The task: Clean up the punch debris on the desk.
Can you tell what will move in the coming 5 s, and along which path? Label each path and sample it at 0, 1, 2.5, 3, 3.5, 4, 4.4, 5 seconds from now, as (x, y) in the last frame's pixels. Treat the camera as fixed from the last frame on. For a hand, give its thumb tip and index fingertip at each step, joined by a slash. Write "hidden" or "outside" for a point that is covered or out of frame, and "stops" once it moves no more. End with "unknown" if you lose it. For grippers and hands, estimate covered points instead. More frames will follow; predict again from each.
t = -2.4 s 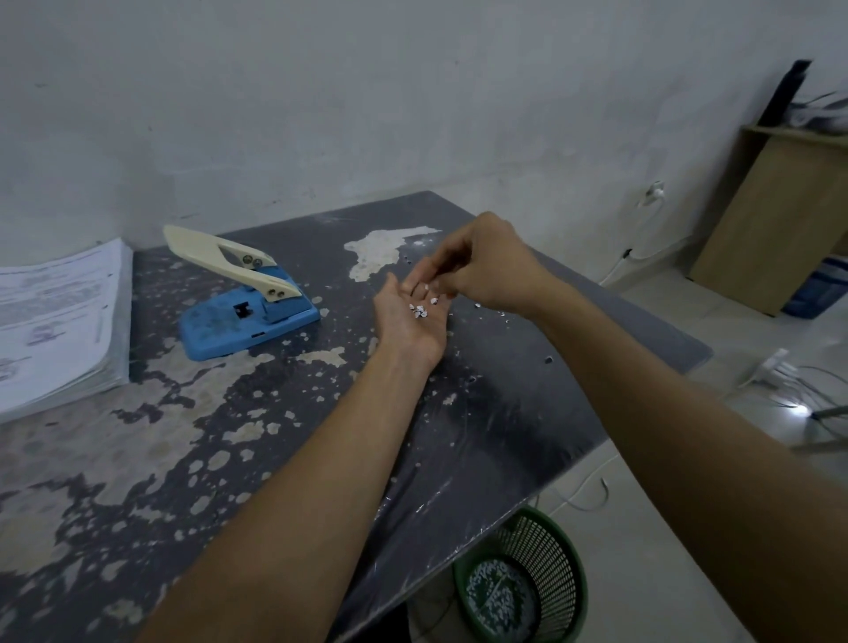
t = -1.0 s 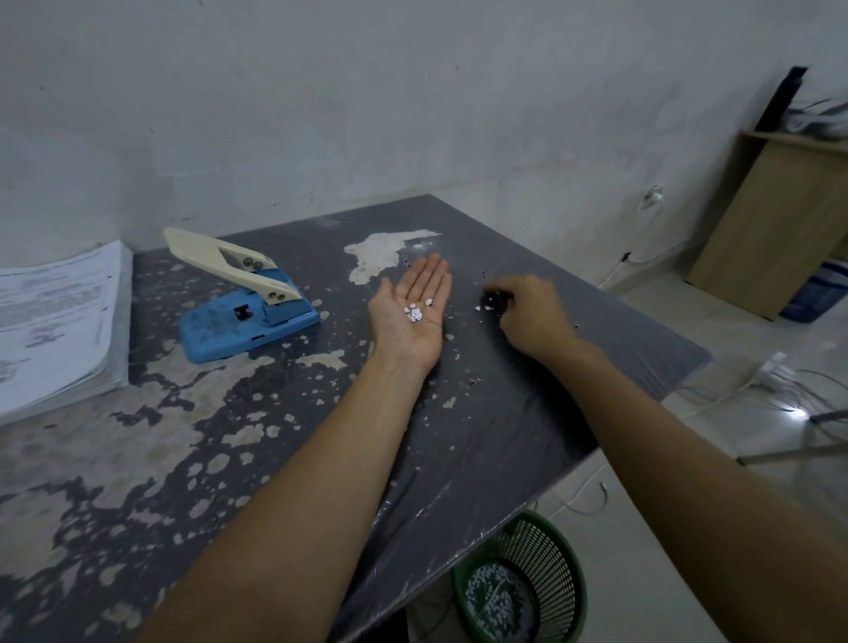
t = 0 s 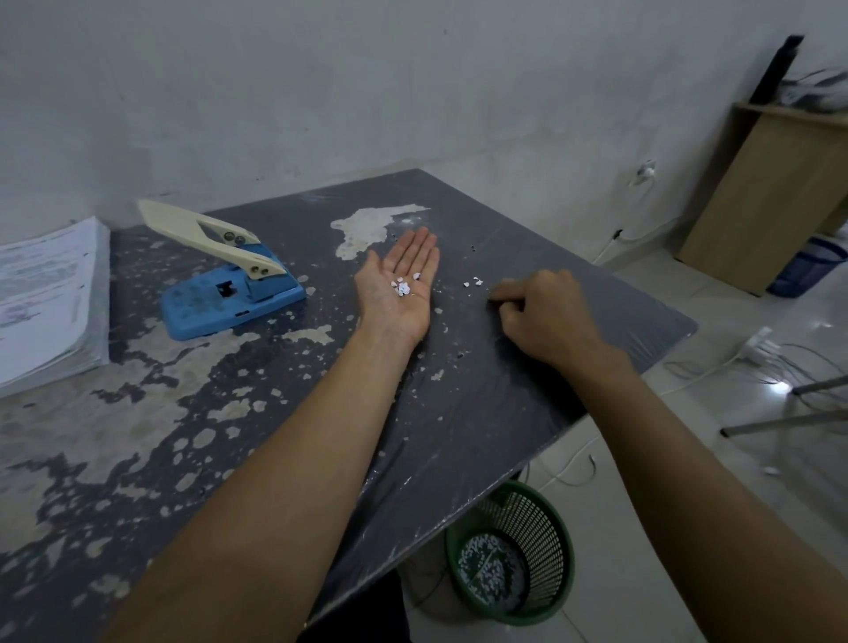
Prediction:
right hand: (518, 304)/(497, 303) (504, 299)/(465, 285) (494, 305)/(439, 284) (495, 285)/(469, 277) (494, 295)/(467, 298) (495, 289)/(497, 298) (448, 274)/(443, 263) (413, 261)/(400, 261)

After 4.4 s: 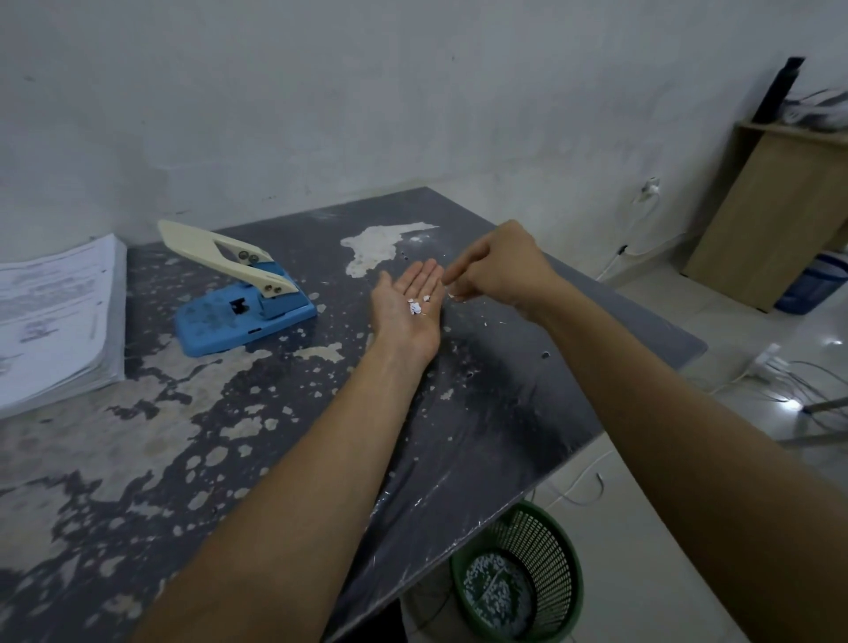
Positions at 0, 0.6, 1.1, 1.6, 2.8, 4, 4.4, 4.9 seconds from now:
right hand: (457, 293)/(452, 283) (423, 281)/(410, 281) (419, 282)/(406, 277) (407, 298)/(408, 275) (522, 310)/(502, 303) (494, 325)/(495, 322) (453, 278)/(468, 292) (423, 287)/(422, 288)

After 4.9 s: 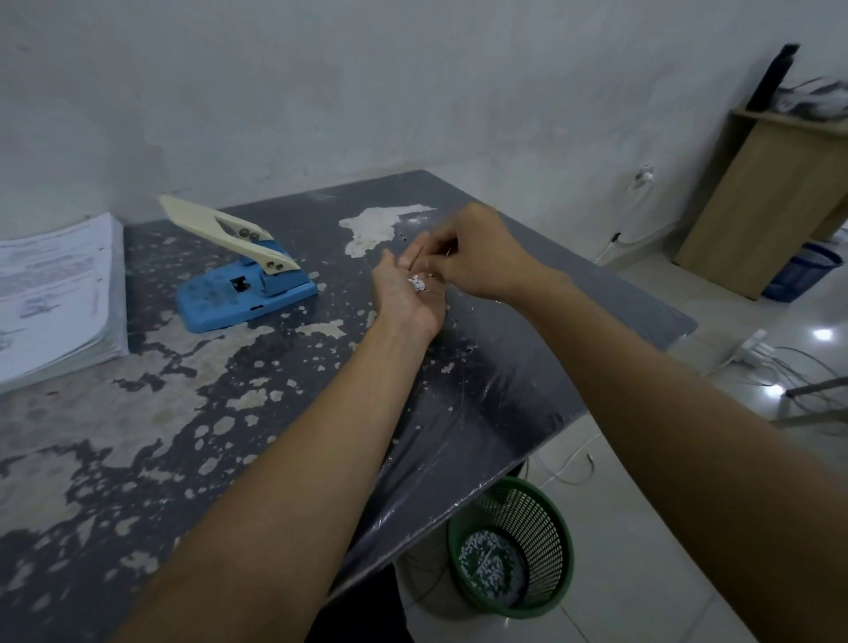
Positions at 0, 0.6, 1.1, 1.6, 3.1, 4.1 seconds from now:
white paper punch bits: (417, 282) (485, 300) (642, 392) (628, 542) (510, 537) hidden
left hand: (388, 250)/(437, 235) (461, 258)/(510, 245) (622, 332)/(685, 325) (619, 487)/(661, 484) (488, 476)/(511, 498) (495, 471)/(518, 496)
right hand: (424, 264)/(422, 265) (549, 255)/(524, 250) (727, 351)/(703, 332) (680, 514)/(661, 493) (534, 531)/(524, 518) (519, 517)/(516, 495)

